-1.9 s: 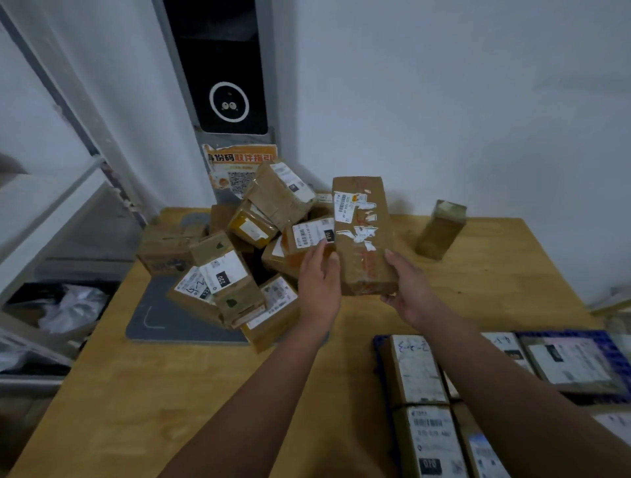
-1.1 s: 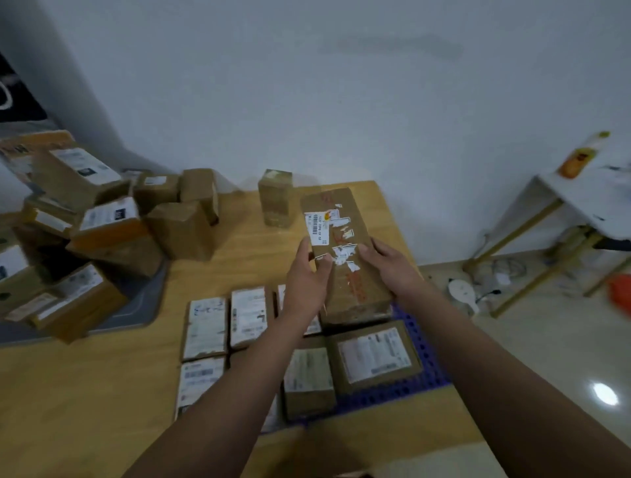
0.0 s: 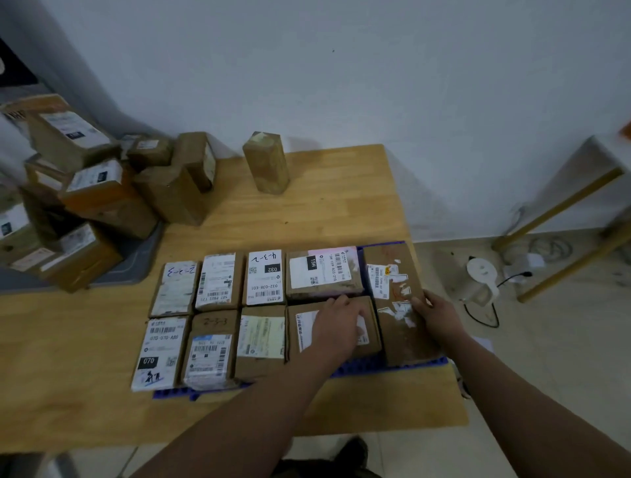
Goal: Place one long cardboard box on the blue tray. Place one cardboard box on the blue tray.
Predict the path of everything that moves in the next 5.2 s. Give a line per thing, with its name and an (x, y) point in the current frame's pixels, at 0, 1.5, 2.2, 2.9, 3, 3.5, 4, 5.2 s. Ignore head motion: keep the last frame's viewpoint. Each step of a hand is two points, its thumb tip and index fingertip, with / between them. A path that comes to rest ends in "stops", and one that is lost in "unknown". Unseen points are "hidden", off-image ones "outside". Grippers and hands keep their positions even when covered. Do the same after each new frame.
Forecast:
left hand: (358, 323)/(363, 312) (317, 295)/(308, 272) (177, 297)/(161, 272) (22, 301)/(11, 275) (10, 308)/outside outside outside outside
right hand: (413, 298)/(410, 294) (389, 276)/(390, 275) (245, 266)/(255, 243) (76, 277)/(88, 244) (69, 279)/(82, 246) (28, 284)/(48, 254) (12, 279)/(38, 254) outside/(5, 264)

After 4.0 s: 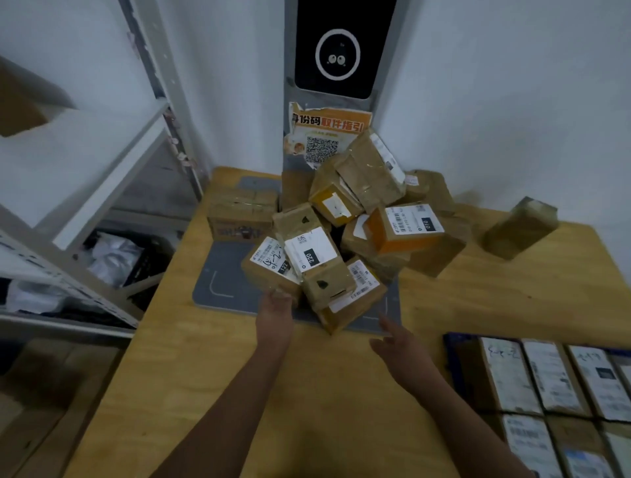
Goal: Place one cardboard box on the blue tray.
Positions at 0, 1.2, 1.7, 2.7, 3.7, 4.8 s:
cardboard box with black handwriting on 122 label: (270, 266) (247, 295) (248, 296) (561, 356) (545, 365) (561, 372)
left hand: (286, 295)/(285, 289) (233, 315)/(225, 306) (192, 305)/(198, 298) (535, 357)/(522, 342) (542, 368)/(522, 358) (430, 315)/(400, 286)
right hand: (369, 337)/(376, 306) (269, 321)/(286, 293) (285, 295)/(282, 299) outside/(610, 348) (611, 372)/(595, 361) (516, 317)/(523, 285)

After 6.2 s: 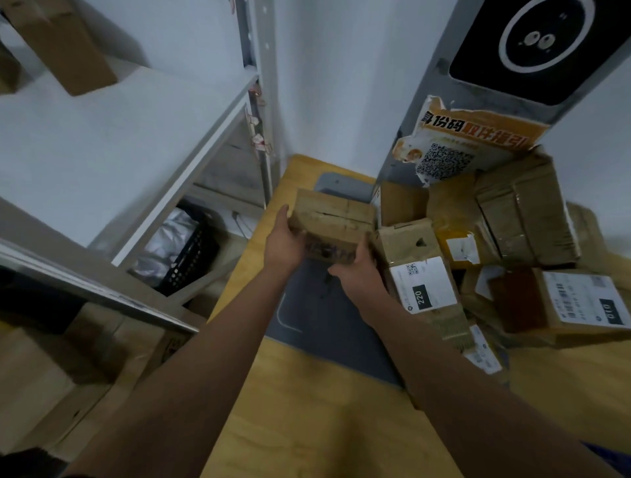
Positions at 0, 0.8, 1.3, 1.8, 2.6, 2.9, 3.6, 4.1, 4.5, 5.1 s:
cardboard box with 032 label: (332, 225) (326, 256) (327, 321) (446, 430) outside outside outside outside outside outside
left hand: (302, 230)/(283, 204) (322, 285)/(303, 265) (314, 346)/(324, 325) (428, 387)/(421, 384) outside outside outside outside outside outside/(564, 466)
right hand: (336, 267)/(362, 228) (329, 267)/(366, 250) (341, 334)/(362, 307) (558, 460)/(523, 400) outside outside outside outside outside outside

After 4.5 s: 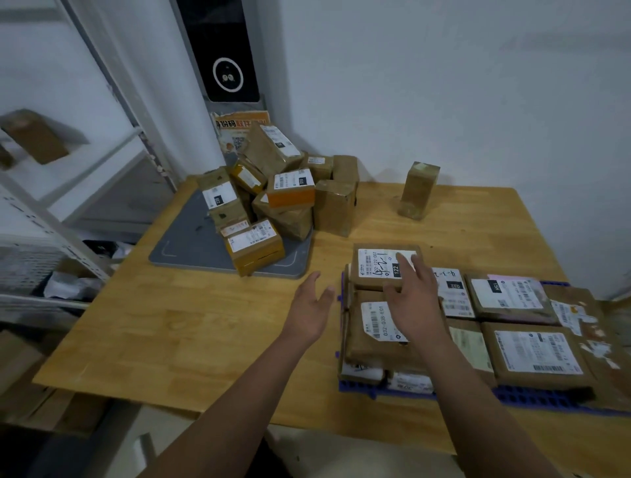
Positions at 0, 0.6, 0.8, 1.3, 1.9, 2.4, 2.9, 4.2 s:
cardboard box with blue 2-3-1 handwriting: (334, 207) (334, 207) (334, 207) (334, 207) (336, 203) (335, 192) (373, 185) (467, 284)
left hand: (330, 282)/(316, 268) (255, 242)/(252, 235) (266, 245)/(268, 239) (315, 216)/(314, 215) (330, 212)/(323, 213) (335, 175)/(333, 194) (363, 185)/(327, 181) (428, 244)/(411, 232)
right hand: (389, 283)/(399, 254) (314, 216)/(324, 191) (314, 215)/(325, 193) (334, 208)/(347, 185) (337, 208)/(352, 184) (333, 197)/(342, 179) (380, 185)/(385, 178) (495, 266)/(513, 271)

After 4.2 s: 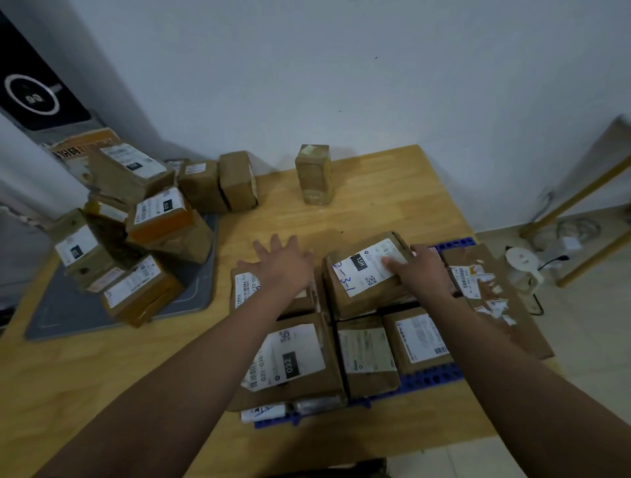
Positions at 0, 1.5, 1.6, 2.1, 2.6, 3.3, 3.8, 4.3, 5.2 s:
yellow-taped cardboard box with 122 label: (107, 210) (107, 210) (107, 210) (107, 210) (107, 210) (107, 210) (106, 204) (105, 199) (51, 167)
taped cardboard box with 154 label: (130, 172) (130, 172) (130, 172) (130, 172) (130, 172) (130, 172) (130, 172) (122, 173) (94, 177)
left hand: (308, 251)/(293, 238) (290, 253)/(270, 248) (283, 248)/(268, 240) (206, 244)/(199, 225) (120, 275)/(117, 261) (120, 238)/(116, 220) (91, 190)/(83, 185) (102, 192)/(103, 211) (29, 187)/(34, 181)
right hand: (382, 255)/(407, 250) (385, 249)/(405, 246) (381, 241)/(401, 229) (274, 220)/(282, 197) (163, 238)/(169, 216) (189, 221)/(196, 207) (137, 171)/(145, 160) (117, 197)/(116, 175) (79, 176)/(93, 166)

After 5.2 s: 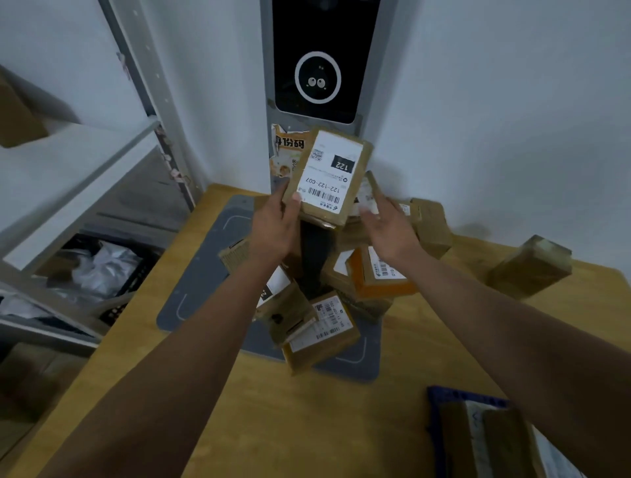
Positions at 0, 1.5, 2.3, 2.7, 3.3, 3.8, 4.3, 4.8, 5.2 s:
yellow-taped cardboard box with 122 label: (327, 177) outside outside outside outside outside outside hidden hidden
left hand: (295, 191)/(288, 179) outside outside outside outside outside outside (336, 379)/(314, 334) (273, 323)/(261, 293)
right hand: (359, 204)/(361, 190) outside outside outside outside outside outside (425, 407)/(436, 340) (329, 349)/(332, 306)

